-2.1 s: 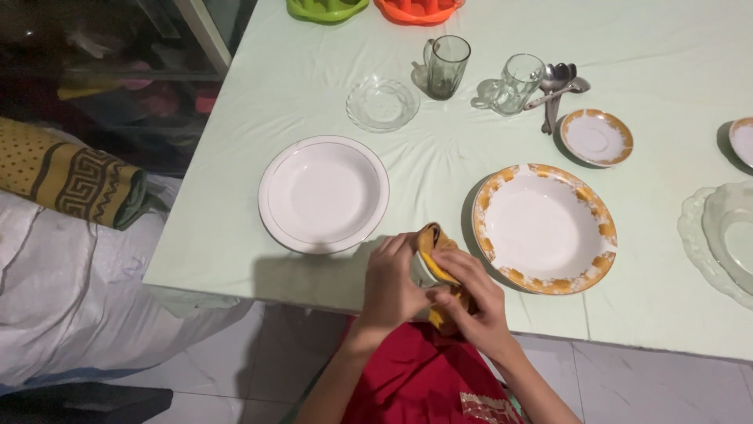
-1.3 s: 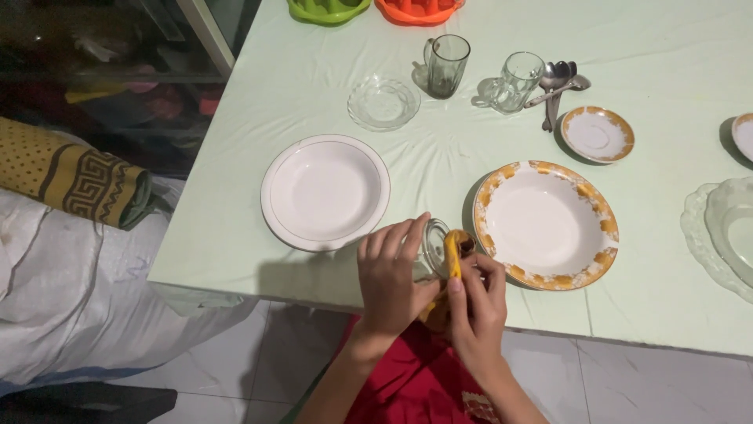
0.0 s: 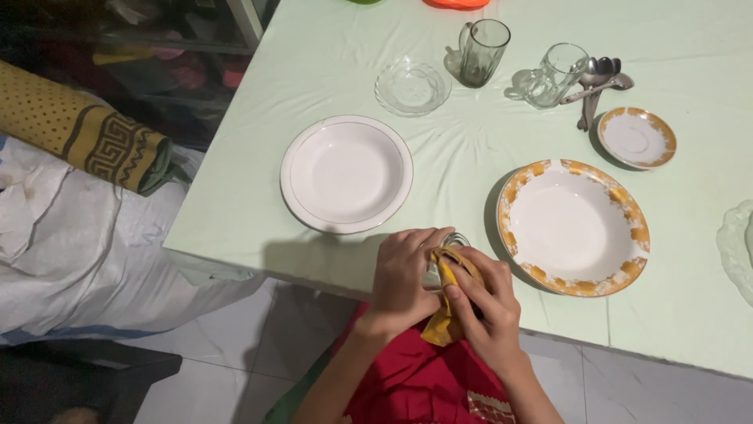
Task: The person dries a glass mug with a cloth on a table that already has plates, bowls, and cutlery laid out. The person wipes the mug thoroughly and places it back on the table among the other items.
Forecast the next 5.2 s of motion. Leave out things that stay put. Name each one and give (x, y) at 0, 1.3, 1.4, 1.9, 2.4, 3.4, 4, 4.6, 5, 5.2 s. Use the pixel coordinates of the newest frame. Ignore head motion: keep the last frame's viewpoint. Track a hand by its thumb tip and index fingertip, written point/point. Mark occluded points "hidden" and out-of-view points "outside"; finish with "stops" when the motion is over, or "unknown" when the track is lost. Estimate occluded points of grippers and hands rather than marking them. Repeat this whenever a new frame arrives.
clear glass mug: (440, 259) (443, 264) (435, 256) (423, 275) (442, 302) (435, 251) (427, 252) (424, 264) (429, 254) (428, 253)
yellow-orange patterned cloth: (446, 297) (465, 316) (470, 313) (488, 289) (469, 284) (456, 282) (454, 282) (458, 290) stops
left hand: (449, 276)/(451, 232) (457, 293)/(444, 233) (459, 276)/(430, 221) (410, 238)/(450, 254) (450, 260)/(448, 259) (471, 262)/(436, 214) (431, 247)/(434, 226) (396, 243)/(397, 229) (454, 275)/(435, 238) (456, 304)/(449, 221)
right hand: (452, 286)/(446, 262) (482, 266)/(475, 292) (496, 273)/(476, 283) (528, 264)/(513, 259) (465, 270)/(453, 246) (447, 225)/(449, 227) (448, 227)/(450, 232) (454, 233)/(457, 243) (458, 234)/(458, 245) (458, 237)/(461, 247)

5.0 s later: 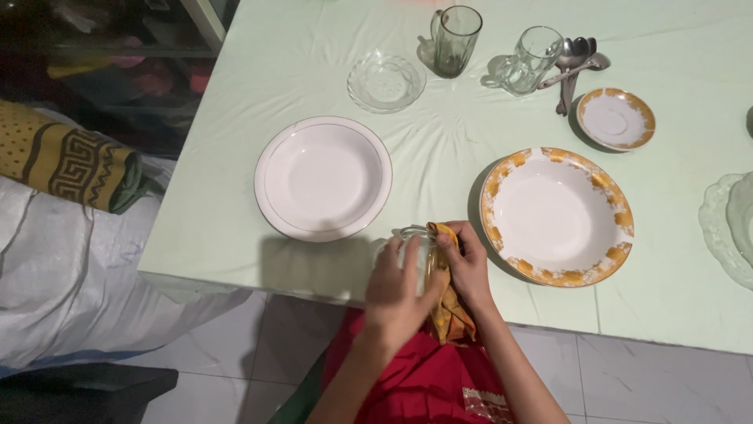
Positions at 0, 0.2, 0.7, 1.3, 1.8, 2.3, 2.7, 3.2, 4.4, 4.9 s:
clear glass mug: (412, 254) (411, 253) (412, 260) (413, 258) (411, 261) (393, 248) (388, 253) (382, 253) (387, 259) (400, 254)
yellow-orange patterned cloth: (449, 292) (449, 289) (446, 289) (440, 286) (441, 286) (433, 287) (438, 280) (434, 278) (434, 176) (434, 176)
left hand: (439, 274)/(417, 238) (443, 303)/(430, 220) (430, 298)/(403, 239) (415, 273)/(407, 239) (402, 248)/(411, 241) (369, 243)/(405, 238) (362, 248)/(402, 240) (359, 254)/(402, 241) (352, 259)/(395, 247) (379, 252)/(402, 243)
right hand: (440, 231)/(442, 242) (441, 235)/(444, 244) (440, 235)/(445, 244) (453, 232)/(452, 245) (446, 228)/(445, 244) (427, 236)/(433, 241) (424, 266)/(452, 224) (458, 323)/(439, 305) (427, 213)/(416, 197) (427, 217)/(406, 217)

